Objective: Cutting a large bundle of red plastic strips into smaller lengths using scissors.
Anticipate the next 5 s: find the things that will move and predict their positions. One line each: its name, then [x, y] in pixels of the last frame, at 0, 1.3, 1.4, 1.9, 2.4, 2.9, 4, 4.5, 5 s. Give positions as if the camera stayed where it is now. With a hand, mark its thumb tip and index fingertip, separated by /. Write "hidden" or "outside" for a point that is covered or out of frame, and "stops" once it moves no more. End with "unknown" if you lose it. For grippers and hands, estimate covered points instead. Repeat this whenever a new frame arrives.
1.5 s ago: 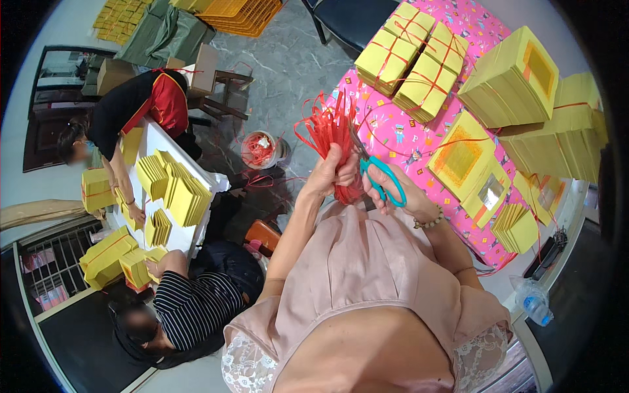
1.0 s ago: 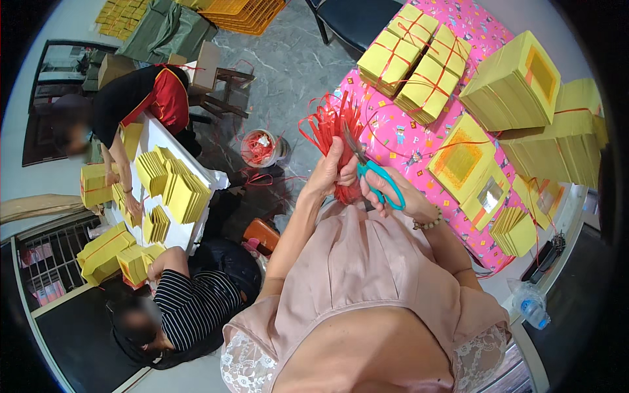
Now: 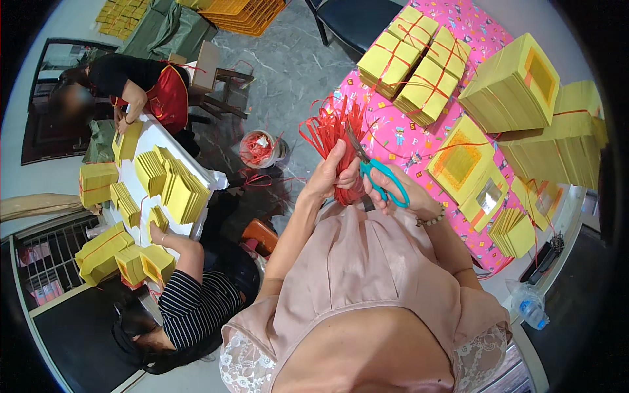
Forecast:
bundle of red plastic strips: [338, 140] [346, 150] [346, 150] [347, 154] [351, 159] [354, 158] [361, 164] stops
teal-handled scissors: [372, 168] [385, 162] [385, 163] [384, 166] [386, 163] [388, 157] [390, 168] [393, 164] [393, 174]
left hand: [337, 139]/[342, 174] [356, 156]/[359, 167] [357, 157]/[360, 167] [357, 165]/[361, 167] [365, 178]/[365, 167] [365, 175]/[367, 165] [373, 178]/[375, 167] [373, 179]/[375, 172] [373, 172]/[375, 166]
right hand: [374, 168]/[371, 192] [392, 156]/[382, 186] [391, 158]/[383, 186] [389, 162]/[388, 191] [394, 155]/[387, 189] [394, 151]/[388, 182] [395, 161]/[394, 197] [398, 160]/[398, 192] [400, 168]/[400, 202]

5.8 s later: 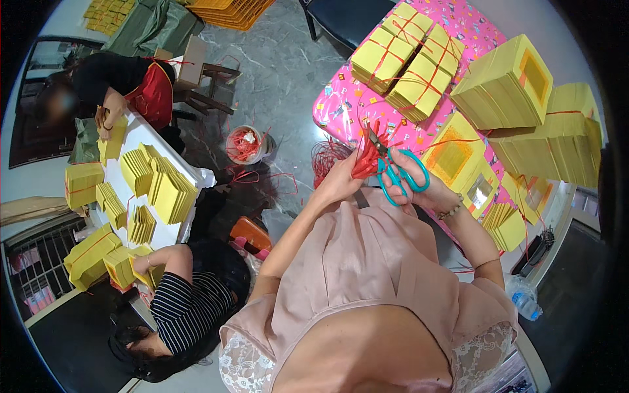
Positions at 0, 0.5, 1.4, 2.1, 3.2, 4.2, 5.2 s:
bundle of red plastic strips: [365, 162] [339, 142] [343, 132] [334, 131] [349, 139] [343, 132] [341, 131]
teal-handled scissors: [390, 163] [434, 152] [286, 220] [383, 162] [391, 139] [386, 145] [389, 164]
left hand: [365, 175]/[368, 152] [356, 150]/[351, 159] [335, 127]/[364, 142] [306, 120]/[351, 147] [329, 122]/[366, 152] [348, 136]/[354, 158] [342, 130]/[360, 155]
right hand: [397, 147]/[393, 186] [405, 197]/[398, 183] [297, 310]/[287, 213] [388, 167]/[380, 191] [398, 134]/[393, 167] [394, 138]/[388, 172] [398, 162]/[387, 191]

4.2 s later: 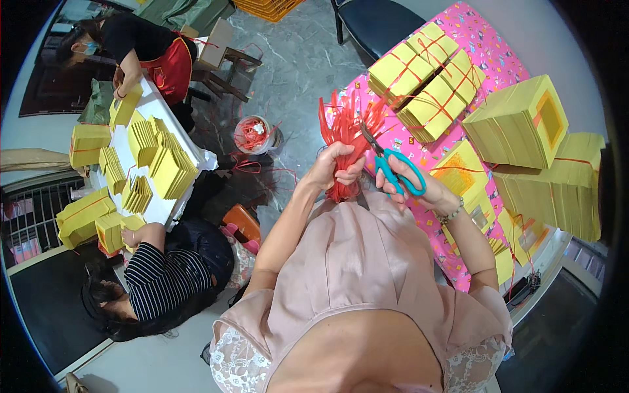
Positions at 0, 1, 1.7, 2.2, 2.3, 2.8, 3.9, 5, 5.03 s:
teal-handled scissors: [386, 160] [384, 180] [383, 174] stops
right hand: [394, 155]/[383, 187] [393, 179]/[378, 206] [387, 173]/[378, 200] [388, 172]/[378, 199] [387, 174]/[378, 199] [387, 177]/[381, 202] [387, 167]/[382, 200] stops

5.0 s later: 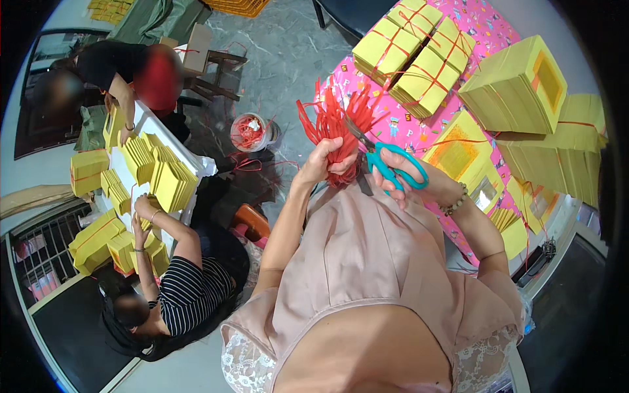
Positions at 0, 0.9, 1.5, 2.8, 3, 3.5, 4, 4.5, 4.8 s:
bundle of red plastic strips: [337, 135] [338, 133] [338, 127] [344, 131] [344, 131] [344, 129] [347, 131] stops
left hand: [339, 136]/[348, 161] [339, 131]/[350, 156] [345, 132]/[360, 152] [351, 137]/[357, 154] [353, 136]/[358, 154] [353, 135]/[354, 154] [356, 138]/[352, 158] stops
right hand: [384, 150]/[384, 184] [388, 155]/[389, 188] [378, 160]/[381, 190] [376, 150]/[374, 179] [376, 150]/[378, 178] [375, 153]/[378, 178] [376, 150]/[376, 174] stops

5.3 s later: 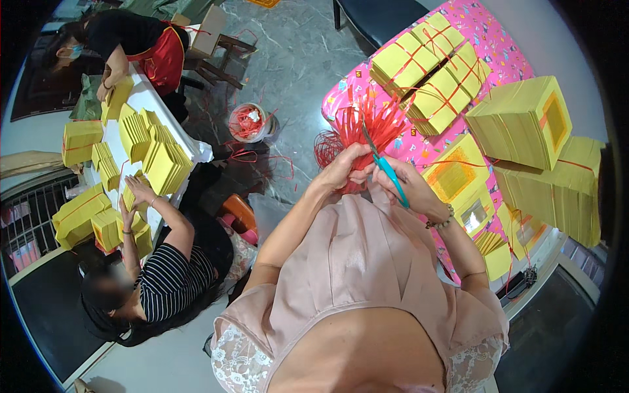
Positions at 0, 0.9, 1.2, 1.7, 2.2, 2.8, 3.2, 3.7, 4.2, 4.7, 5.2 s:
teal-handled scissors: [382, 164] [392, 164] [392, 159] [394, 155] [398, 157] [396, 159] [389, 171] [388, 164] [386, 162] [385, 171] [386, 164]
left hand: [367, 146]/[366, 169] [367, 147]/[365, 168] [371, 150]/[367, 168] [370, 149]/[363, 169] [360, 139]/[367, 160] [355, 136]/[371, 157] [350, 128]/[367, 156] [357, 130]/[370, 152] [358, 134]/[368, 154] [367, 138]/[363, 160] [376, 143]/[373, 156]
right hand: [377, 173]/[370, 177] [397, 171]/[392, 188] [398, 159]/[387, 182] [398, 154]/[394, 181] [408, 153]/[394, 182] [402, 157]/[392, 186] [397, 170]/[389, 197] [392, 161]/[386, 191] [389, 164]/[390, 189] [390, 173]/[389, 198] [391, 160]/[388, 191]

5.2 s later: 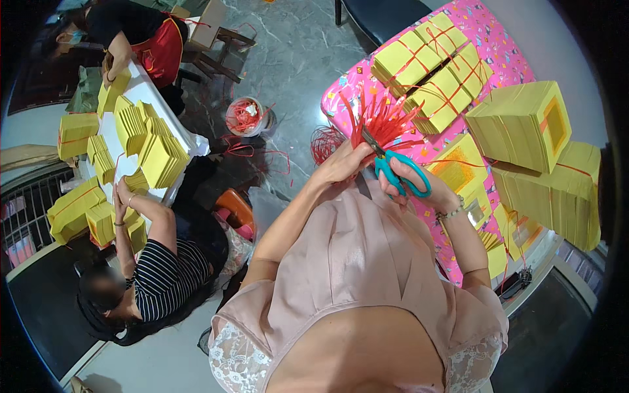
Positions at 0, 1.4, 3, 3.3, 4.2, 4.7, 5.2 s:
bundle of red plastic strips: [370, 133] [280, 111] [384, 133] [416, 152] [306, 164] [291, 100] [307, 109]
teal-handled scissors: [388, 161] [390, 133] hidden hidden [389, 133] stops
left hand: [378, 140]/[374, 152] [285, 108]/[305, 102] [311, 100]/[320, 101] [311, 107]/[310, 108] [247, 76]/[258, 77] [297, 136]/[298, 126] [318, 172]/[315, 159]
right hand: [394, 158]/[389, 188] [391, 144]/[400, 135] [424, 115]/[415, 142] [573, 191]/[550, 213] [358, 142]/[360, 143] [269, 119]/[271, 115] [289, 79]/[288, 90]

